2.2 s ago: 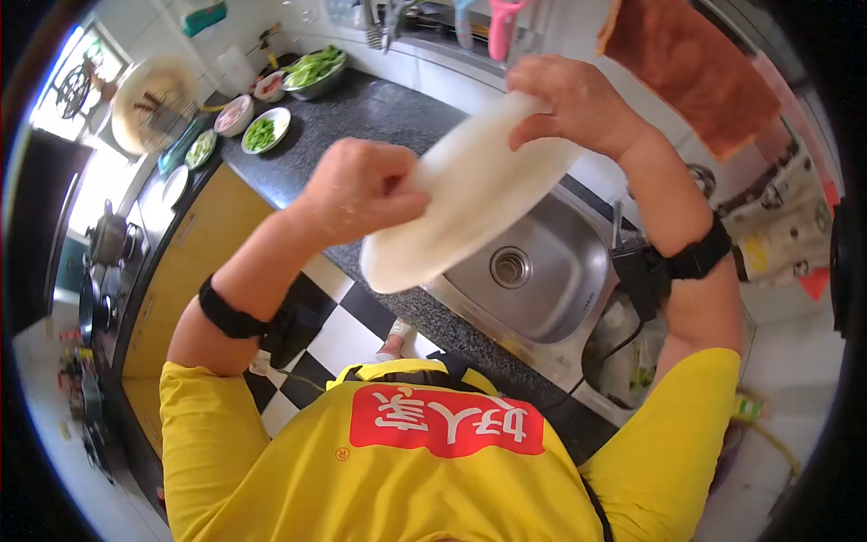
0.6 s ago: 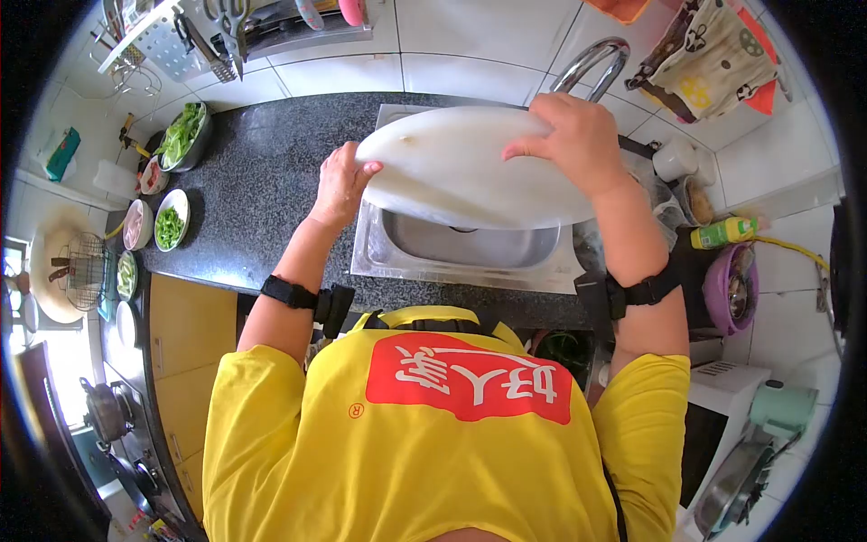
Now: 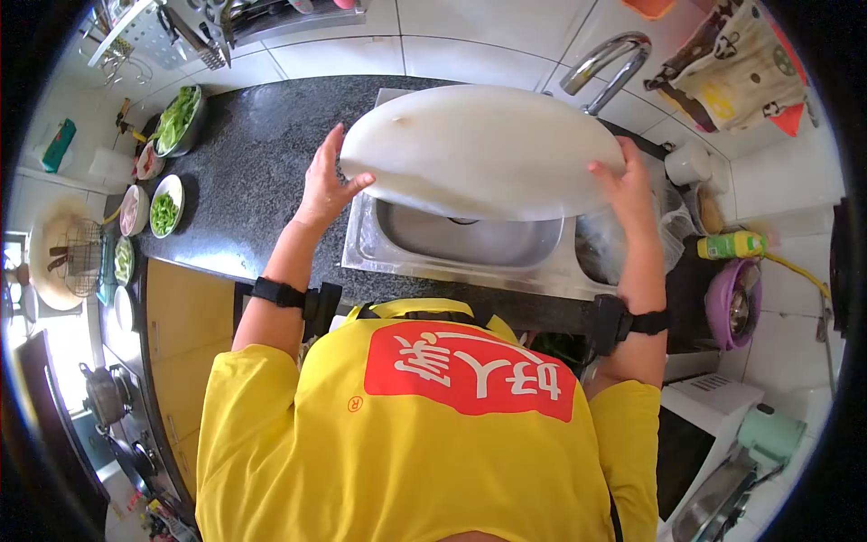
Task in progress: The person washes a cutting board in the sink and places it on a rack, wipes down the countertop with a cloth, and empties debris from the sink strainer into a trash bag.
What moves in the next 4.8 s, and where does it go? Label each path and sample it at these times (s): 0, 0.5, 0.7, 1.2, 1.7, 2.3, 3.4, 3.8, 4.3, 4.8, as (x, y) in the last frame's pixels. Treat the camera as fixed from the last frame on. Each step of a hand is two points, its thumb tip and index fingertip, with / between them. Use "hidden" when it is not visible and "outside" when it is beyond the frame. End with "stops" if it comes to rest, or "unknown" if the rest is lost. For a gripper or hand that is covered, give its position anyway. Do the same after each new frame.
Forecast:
round white cutting board: (481, 153) (483, 153) (485, 151) (512, 84) (481, 127) (490, 210) (48, 241) hidden hidden (30, 284)
left hand: (370, 174)/(341, 133) (368, 192)/(367, 185) (366, 188)/(366, 181) (300, 143)/(301, 130) (290, 160)/(290, 143) (326, 187)/(323, 165) (47, 298)/(45, 287) unknown
right hand: (586, 163)/(604, 143) (591, 175)/(610, 155) (592, 181)/(609, 166) (666, 182)/(685, 160) (644, 226)/(670, 202) (639, 272)/(661, 256) (67, 194)/(66, 137) unknown

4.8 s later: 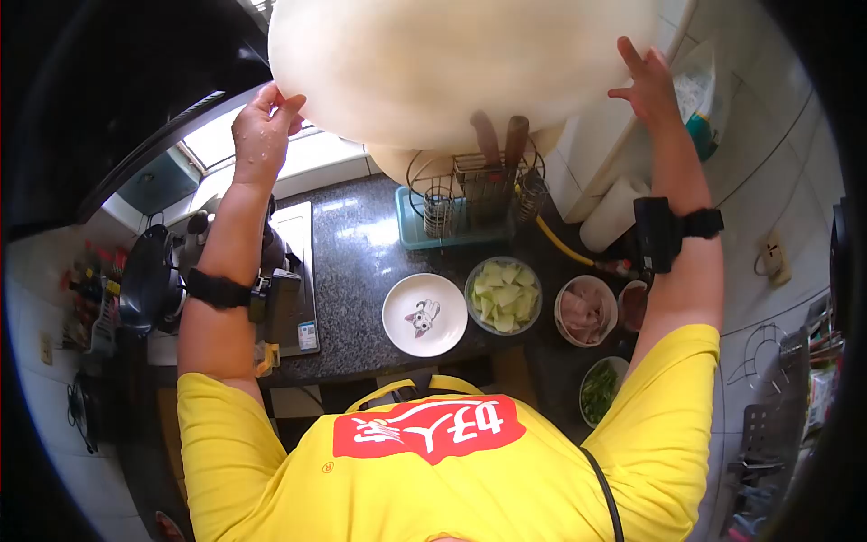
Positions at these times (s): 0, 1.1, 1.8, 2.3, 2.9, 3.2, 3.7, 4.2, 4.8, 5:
round white cutting board: (461, 57) (484, 88) (489, 116) stops
white plate with cat picture: (424, 314) (424, 314) (424, 314) (424, 314) (424, 314) (424, 315) (536, 390) (613, 398) (622, 420) (631, 429)
white plate of green peppers and garlic: (604, 390) (604, 390) (604, 390) (604, 390) (604, 390) (608, 393) (626, 425) (634, 411) (633, 419) (638, 429)
left hand: (301, 93)/(298, 84) (365, 143)/(360, 138) (441, 364)/(445, 352) (479, 421)/(480, 421) (405, 343)/(404, 341) (404, 345)/(402, 337) (504, 403)/(504, 392) (594, 397)/(593, 390) (608, 415)/(606, 410) (610, 414)/(606, 411)
right hand: (623, 36)/(626, 49) (570, 135)/(594, 132) (530, 528)/(540, 520) (567, 541)/(569, 532) (614, 440)/(616, 433) (613, 423)/(614, 418) (631, 455)/(636, 442) (641, 441)/(646, 430) (637, 448)/(642, 441) (641, 454)/(646, 453)

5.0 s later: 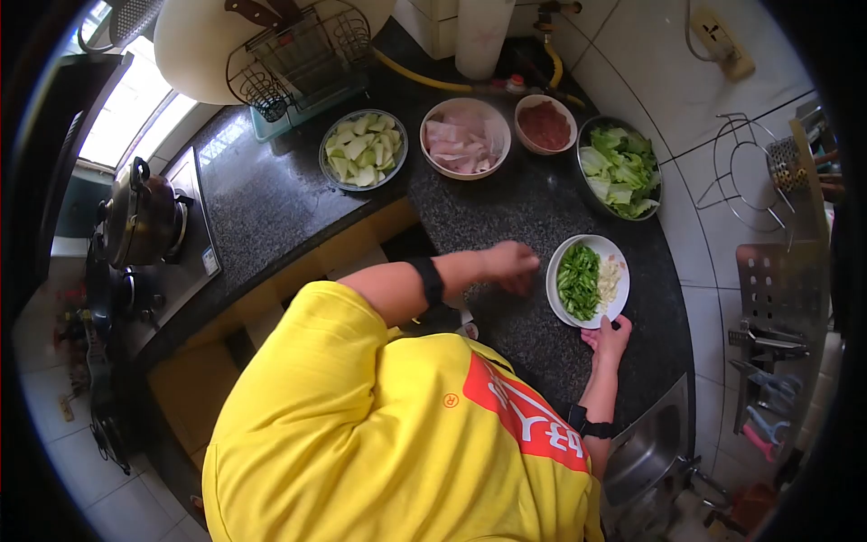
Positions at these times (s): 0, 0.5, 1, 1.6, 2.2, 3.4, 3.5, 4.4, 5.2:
blue plate of sliced gourd: (363, 149) (363, 149) (363, 148) (444, 240) (521, 218) stops
orange cloth: (752, 512) (752, 512) (752, 512) (752, 512) (752, 512) (752, 512) (752, 512) (772, 481) (608, 437)
left hand: (534, 261)/(534, 259) (354, 188)/(360, 193) (346, 177)/(347, 175) (400, 257)/(404, 248) (483, 231)/(482, 221) (586, 440)/(598, 429) (588, 437)/(600, 431) (569, 484)/(572, 476) (437, 403)/(439, 393)
right hand: (604, 315)/(612, 314) (594, 342)/(601, 337) (594, 371)/(598, 366) (603, 396)/(606, 390) (595, 453)/(598, 448) (663, 476)/(683, 468) (677, 481)/(704, 475) unknown

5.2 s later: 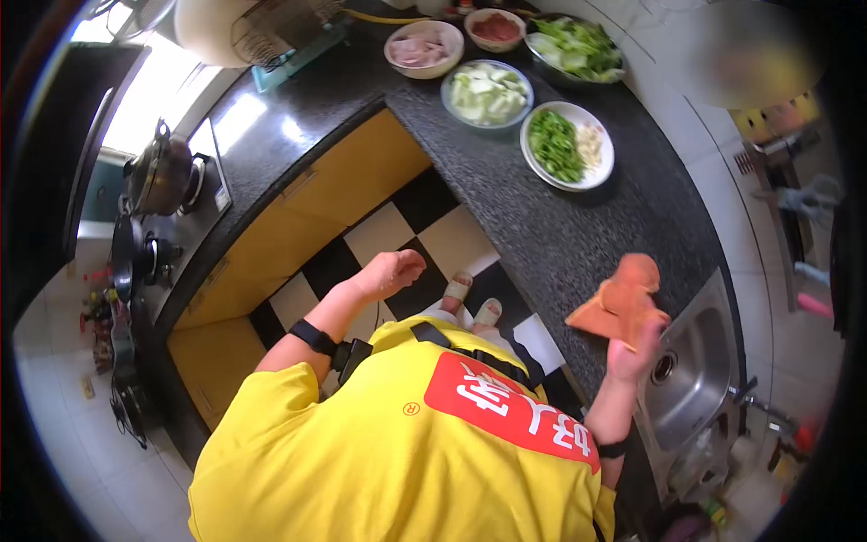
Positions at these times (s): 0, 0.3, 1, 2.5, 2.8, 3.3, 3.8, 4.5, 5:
metal bowl of lettuce: (576, 50) (576, 50) (576, 50) (576, 50) (578, 48) (574, 53) (528, 42) (381, 53) (388, 57)
orange cloth: (620, 301) (526, 212) (330, 101) (627, 279) (631, 285) (652, 245) (669, 204) (553, 65) (548, 63)
left hand: (418, 272)/(421, 265) (343, 311)/(344, 307) (232, 278)/(236, 276) (502, 54)/(504, 61) (541, 48)/(545, 54) (536, 52)/(540, 57) (463, 33)/(469, 37) (317, 98)/(328, 95) (325, 102)/(337, 98)
right hand: (656, 321)/(642, 288) (508, 240)/(504, 211) (304, 113)/(313, 97) (668, 296)/(660, 259) (669, 311)/(669, 278) unknown

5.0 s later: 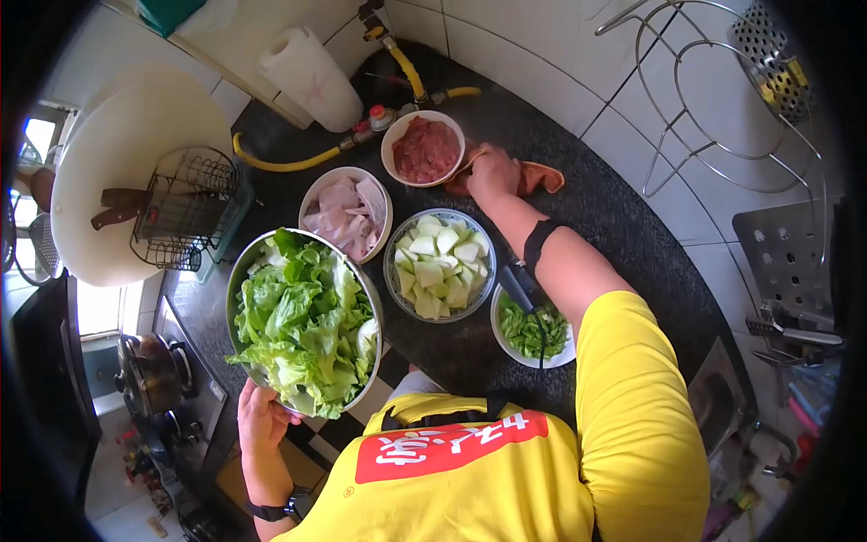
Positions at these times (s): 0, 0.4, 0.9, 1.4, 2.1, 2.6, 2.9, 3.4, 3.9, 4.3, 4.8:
metal bowl of lettuce: (305, 322) (348, 283) (554, 182) (542, 155) (554, 168) stops
orange cloth: (504, 173) (575, 176) (687, 325) (722, 450) (687, 495) (687, 419) (658, 436) (618, 467) (569, 429) (520, 397) (620, 431)
left hand: (270, 390)/(278, 369) (288, 356)/(299, 331) (480, 226)/(488, 222) (488, 188)/(495, 189) (552, 397)/(557, 383) (523, 452)/(525, 447) (521, 476)/(525, 471) (512, 481)/(516, 476) (445, 482)/(452, 477) (400, 487)/(408, 481) (431, 475)/(438, 471)
right hand: (471, 178)/(475, 162) (557, 173)/(555, 169) (682, 309)/(684, 306) (740, 464)/(746, 448) (699, 513)/(707, 495) (680, 425)/(674, 419) (646, 453)/(657, 438) (585, 481)/(603, 468) (526, 450)/(546, 429) (485, 422)/(490, 399) (621, 443)/(615, 441)

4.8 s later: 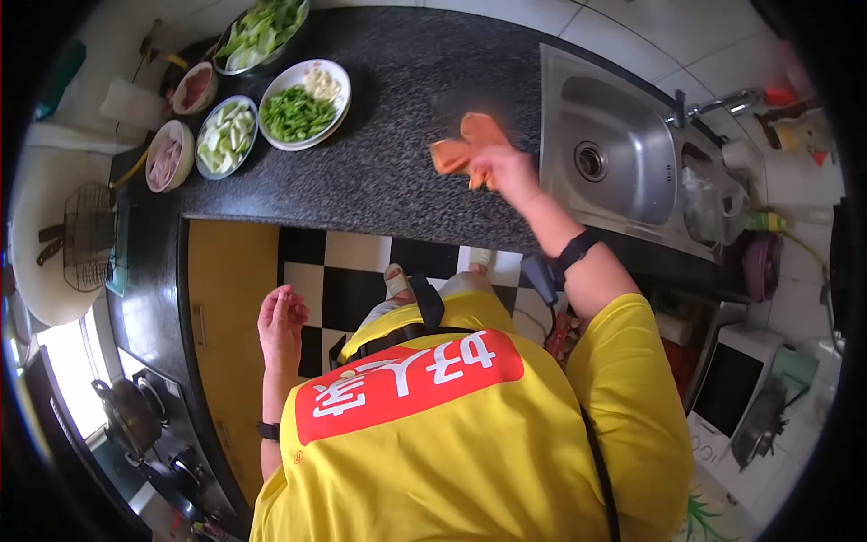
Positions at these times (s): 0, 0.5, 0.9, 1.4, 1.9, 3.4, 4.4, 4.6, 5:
orange cloth: (469, 149) (634, 149) (644, 134) (554, 87) (651, 96) (682, 223) (602, 186) (639, 160) (530, 141)
left hand: (280, 295)/(288, 289) (440, 222)/(443, 220) (530, 191)/(524, 187) (489, 238)/(485, 236) (511, 217)/(510, 216) (563, 194)/(558, 194) (450, 231)/(453, 230) (415, 247)/(418, 245) (386, 272)/(389, 268)
right hand: (488, 164)/(476, 165) (669, 132)/(660, 122) (652, 158)/(649, 143) (553, 101)/(546, 75) (652, 112)/(653, 98) (682, 245)/(682, 230) (609, 174)/(604, 173) (649, 153)/(640, 150) (567, 122)/(538, 121)

